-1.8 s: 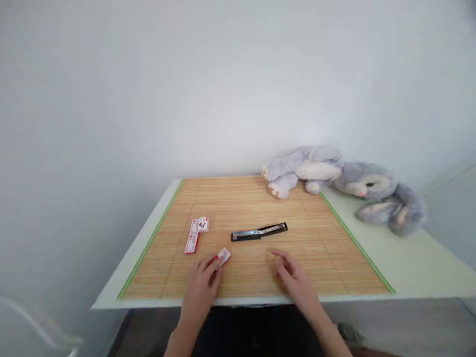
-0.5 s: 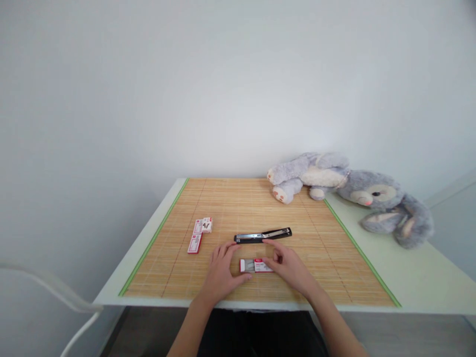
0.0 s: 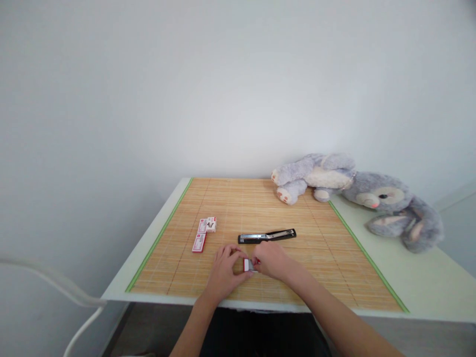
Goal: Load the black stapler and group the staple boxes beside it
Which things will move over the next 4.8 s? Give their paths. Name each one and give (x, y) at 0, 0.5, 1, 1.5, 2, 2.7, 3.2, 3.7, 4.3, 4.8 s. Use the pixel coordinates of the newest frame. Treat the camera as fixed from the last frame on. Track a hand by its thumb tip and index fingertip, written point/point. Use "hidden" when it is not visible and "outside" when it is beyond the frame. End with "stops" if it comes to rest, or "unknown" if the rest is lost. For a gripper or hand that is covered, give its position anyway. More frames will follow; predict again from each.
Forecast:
black stapler: (267, 237) (267, 237) (267, 237) (267, 237) (267, 237) (269, 244) (269, 244) (269, 245) (255, 244) (250, 244)
red and white staple box: (251, 265) (254, 265) (261, 265) (260, 266) stops
strip of metal staples: (252, 265) (262, 261) (260, 261) (259, 262) (257, 262) (253, 244) (250, 246) (251, 246) hidden hidden
left hand: (251, 274)/(249, 259) (252, 274)/(248, 261) (250, 273)/(248, 261) (256, 276)/(255, 262) (246, 247)/(243, 233) (250, 253)/(248, 244) (250, 253)/(249, 244) (251, 253)/(249, 244) (250, 253)/(249, 243) (248, 253)/(247, 247)
right hand: (257, 263)/(256, 265) (265, 263)/(262, 262) (276, 272)/(274, 257) (265, 275)/(261, 267) (259, 264)/(255, 262) (255, 246)/(253, 245) (255, 254)/(253, 251) (300, 237)/(296, 233) (253, 238)/(258, 236) (245, 250)/(246, 243)

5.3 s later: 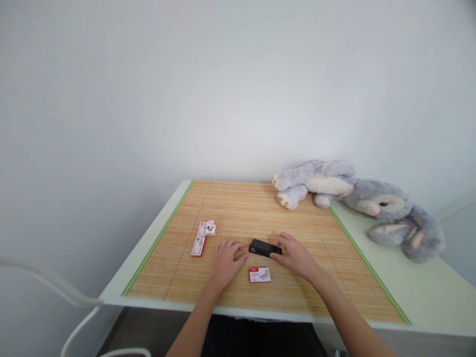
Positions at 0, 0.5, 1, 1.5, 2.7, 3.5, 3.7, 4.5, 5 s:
black stapler: (266, 249) (276, 251) (275, 253) (266, 256) stops
red and white staple box: (260, 275) (259, 274) (248, 261) (257, 264) (255, 268) (255, 268) hidden hidden hidden
red and white staple box: (202, 229) (202, 229) (202, 229) (202, 229) (201, 230) (252, 263) (254, 264) stops
red and white staple box: (198, 246) (198, 246) (198, 246) (198, 246) (198, 246) (198, 246) (198, 246) (198, 247) (225, 250)
left hand: (248, 254)/(248, 247) (260, 281)/(263, 259) (255, 276)/(249, 249) (258, 278)/(258, 254) (206, 233)/(196, 226) (253, 268)/(246, 255) (249, 265)/(248, 259) (211, 251)/(201, 245) (229, 255)/(222, 247)
right hand: (274, 253)/(276, 251) (278, 259)/(280, 254) (275, 266)/(277, 256) (273, 279)/(270, 260) (271, 281)/(272, 253) (270, 281)/(270, 256) stops

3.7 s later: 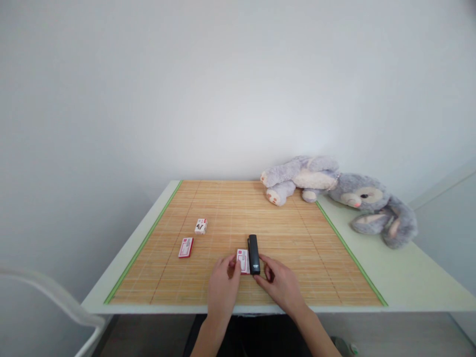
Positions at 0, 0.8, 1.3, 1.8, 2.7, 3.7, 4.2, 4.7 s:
red and white staple box: (186, 247) (187, 247) (215, 249) (242, 260) (244, 261) (244, 261) (244, 261) (250, 256)
small white box with black picture: (201, 225) (201, 225) (201, 225) (201, 225) (201, 225) (243, 240) (242, 241) (248, 241)
left hand: (239, 262)/(238, 257) (200, 251)/(190, 245) (219, 254)/(212, 246) (242, 263)/(240, 256) (194, 231)/(191, 229) (241, 238)/(242, 235) (236, 238)/(237, 237) (254, 258)/(243, 240)

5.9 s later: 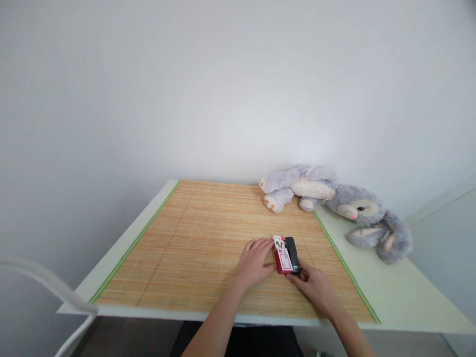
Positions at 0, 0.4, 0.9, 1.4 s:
left hand: (277, 267)/(279, 243) (277, 267)/(279, 243) (243, 261)/(239, 240) (234, 260)/(229, 238)
right hand: (291, 274)/(295, 274) (290, 274)/(296, 277) (293, 279)/(296, 263) (248, 264)/(253, 244)

